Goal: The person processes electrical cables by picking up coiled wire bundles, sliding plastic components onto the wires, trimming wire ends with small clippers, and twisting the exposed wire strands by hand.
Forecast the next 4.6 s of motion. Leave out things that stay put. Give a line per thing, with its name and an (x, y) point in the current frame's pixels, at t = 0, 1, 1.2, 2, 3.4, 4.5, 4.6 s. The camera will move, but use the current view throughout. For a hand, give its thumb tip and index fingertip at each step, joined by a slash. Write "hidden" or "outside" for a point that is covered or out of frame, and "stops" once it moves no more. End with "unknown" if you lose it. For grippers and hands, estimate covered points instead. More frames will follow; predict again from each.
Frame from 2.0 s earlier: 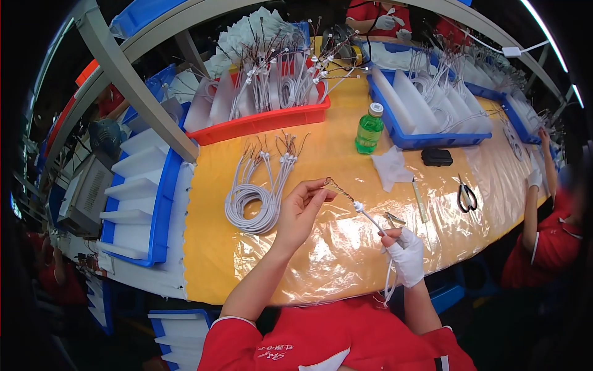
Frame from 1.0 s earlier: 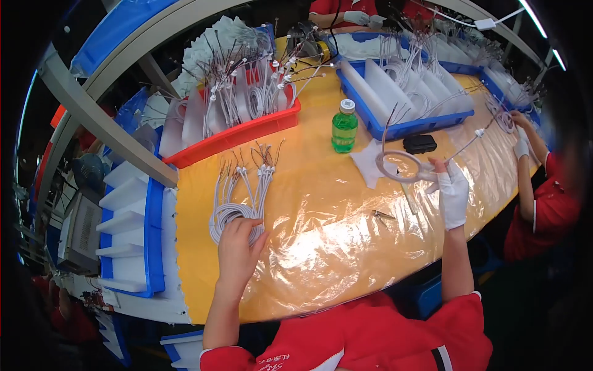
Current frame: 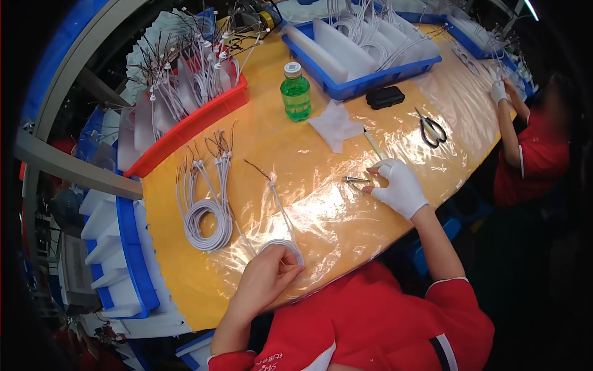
coiled white cable: (283, 247) (290, 265) (289, 269) (289, 267) (371, 262) (337, 275) (344, 270)
small metal clippers: (357, 183) (325, 199) (324, 205) (324, 210) (349, 188) stops
left hand: (299, 266)/(285, 262) (301, 206)/(298, 204) (300, 207)/(296, 207) (298, 206)/(293, 207) (270, 195)/(276, 176) (289, 201)/(285, 194) (287, 202)/(284, 194)
right hand: (367, 187)/(373, 173) (325, 212)/(334, 196) (322, 216)/(333, 202) (321, 219)/(328, 207) (329, 218)/(323, 243) (313, 247)/(309, 239) (322, 236)/(318, 225)

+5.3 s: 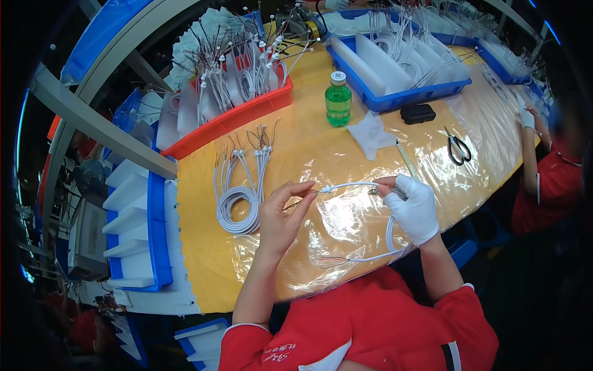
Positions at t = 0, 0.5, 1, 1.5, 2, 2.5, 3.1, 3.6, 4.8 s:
coiled white cable: (393, 234) (387, 248) (380, 254) (375, 255) (364, 239) (355, 240) (354, 240) (358, 241) (352, 240)
white wiping cloth: (371, 134) (371, 134) (371, 134) (371, 134) (365, 134) (384, 124) (358, 100) (351, 115) (313, 191)
green bottle with white cap: (338, 101) (338, 101) (338, 101) (338, 101) (338, 101) (338, 101) (336, 102) (330, 113) (331, 116)
left hand: (312, 195)/(309, 185) (315, 184)/(316, 187) (331, 188)/(314, 194) (327, 184)/(312, 194) (303, 179)/(300, 189) (296, 183)/(294, 192) (295, 183)/(293, 193) (291, 182)/(290, 193) (296, 184)/(294, 191)
right hand: (381, 189)/(380, 184) (358, 203)/(352, 207) (355, 207)/(350, 209) (354, 212)/(350, 210) (374, 135)/(374, 130) (388, 101)/(386, 102) (338, 82)/(339, 74) (350, 80)/(356, 79) (307, 200)/(308, 192)

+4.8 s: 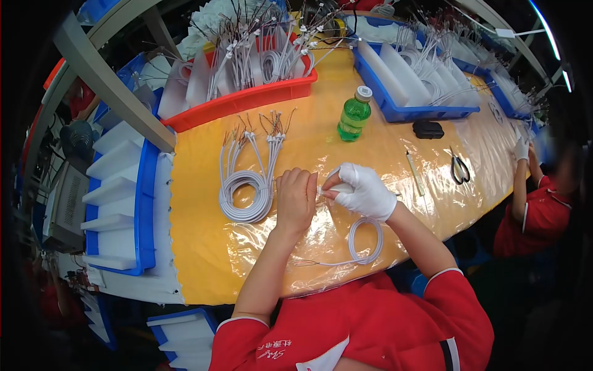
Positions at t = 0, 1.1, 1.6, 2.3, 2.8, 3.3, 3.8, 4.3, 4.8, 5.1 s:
coiled white cable: (365, 240) (362, 241) (364, 241) (414, 241) (420, 193) (444, 170) (413, 201) (404, 234) (403, 263) (400, 262)
white wiping cloth: (334, 186) (338, 201) (379, 136) stops
left hand: (316, 177)/(312, 184) (315, 177)/(311, 185) (310, 173)/(307, 185) (318, 194)/(320, 184) (316, 194)/(320, 184) (319, 197)/(324, 188) (293, 187)/(285, 176) (290, 177)/(281, 161) (304, 172)/(298, 154) (328, 186)/(328, 180)
right hand: (328, 195)/(329, 187) (340, 211)/(341, 209) (364, 187)/(360, 171) (386, 194)/(386, 194) (393, 196)/(396, 192) (401, 195)/(404, 195) (404, 198)/(407, 190) (400, 214)/(402, 209) (386, 224)/(380, 224) (385, 223)/(378, 226)

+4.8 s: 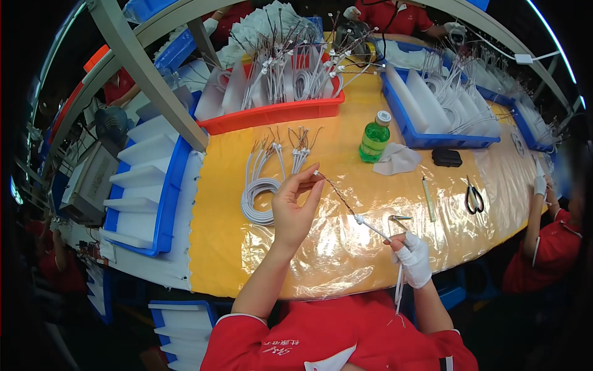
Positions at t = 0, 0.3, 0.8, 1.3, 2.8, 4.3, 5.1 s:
coiled white cable: (400, 280) (399, 279) (392, 278) (370, 267) (386, 248) (380, 220) (380, 220)
left hand: (319, 183)/(316, 167) (340, 199)/(342, 194) (338, 193)/(347, 212) (344, 190)/(343, 211) (196, 174)/(192, 155) (147, 318)/(111, 297) (170, 276)/(152, 278)
right hand: (390, 242)/(386, 242) (389, 240)/(383, 243) (386, 238)/(381, 239) (374, 252)/(377, 250) (400, 227)/(400, 229) (408, 207)/(402, 208) (409, 206)/(403, 208)

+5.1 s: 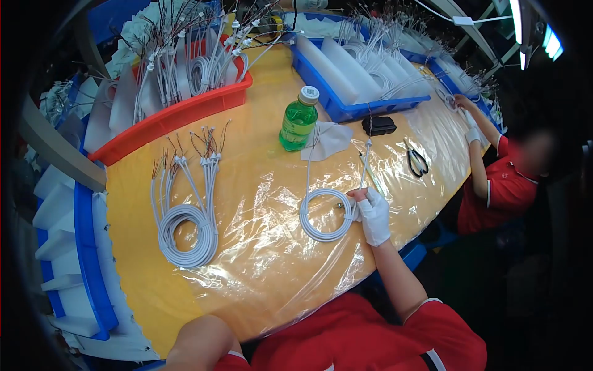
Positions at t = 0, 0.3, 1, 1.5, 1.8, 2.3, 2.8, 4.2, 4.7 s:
coiled white cable: (326, 214) (326, 215) (326, 215) (325, 215) (325, 215) (326, 215) (330, 200) stops

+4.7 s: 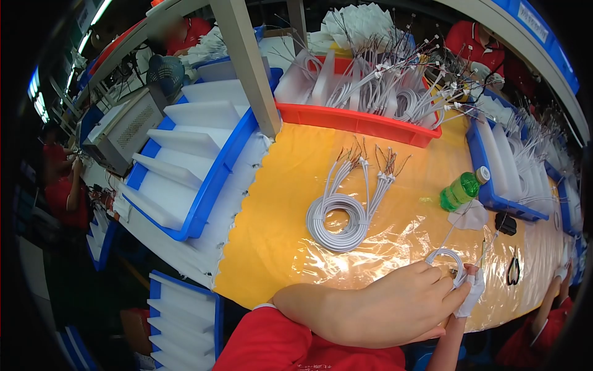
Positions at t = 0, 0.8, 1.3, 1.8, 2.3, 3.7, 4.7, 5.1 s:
coiled white cable: (447, 263) (446, 263) (446, 263) (446, 263) (448, 259) (447, 257) (545, 213) (519, 190)
right hand: (471, 267)/(464, 269) (470, 267)/(463, 268) (471, 267)/(464, 268) (470, 267)/(463, 268) (472, 266)/(465, 268) (471, 266)/(463, 268) (553, 210)/(550, 203) (524, 197)/(523, 197)

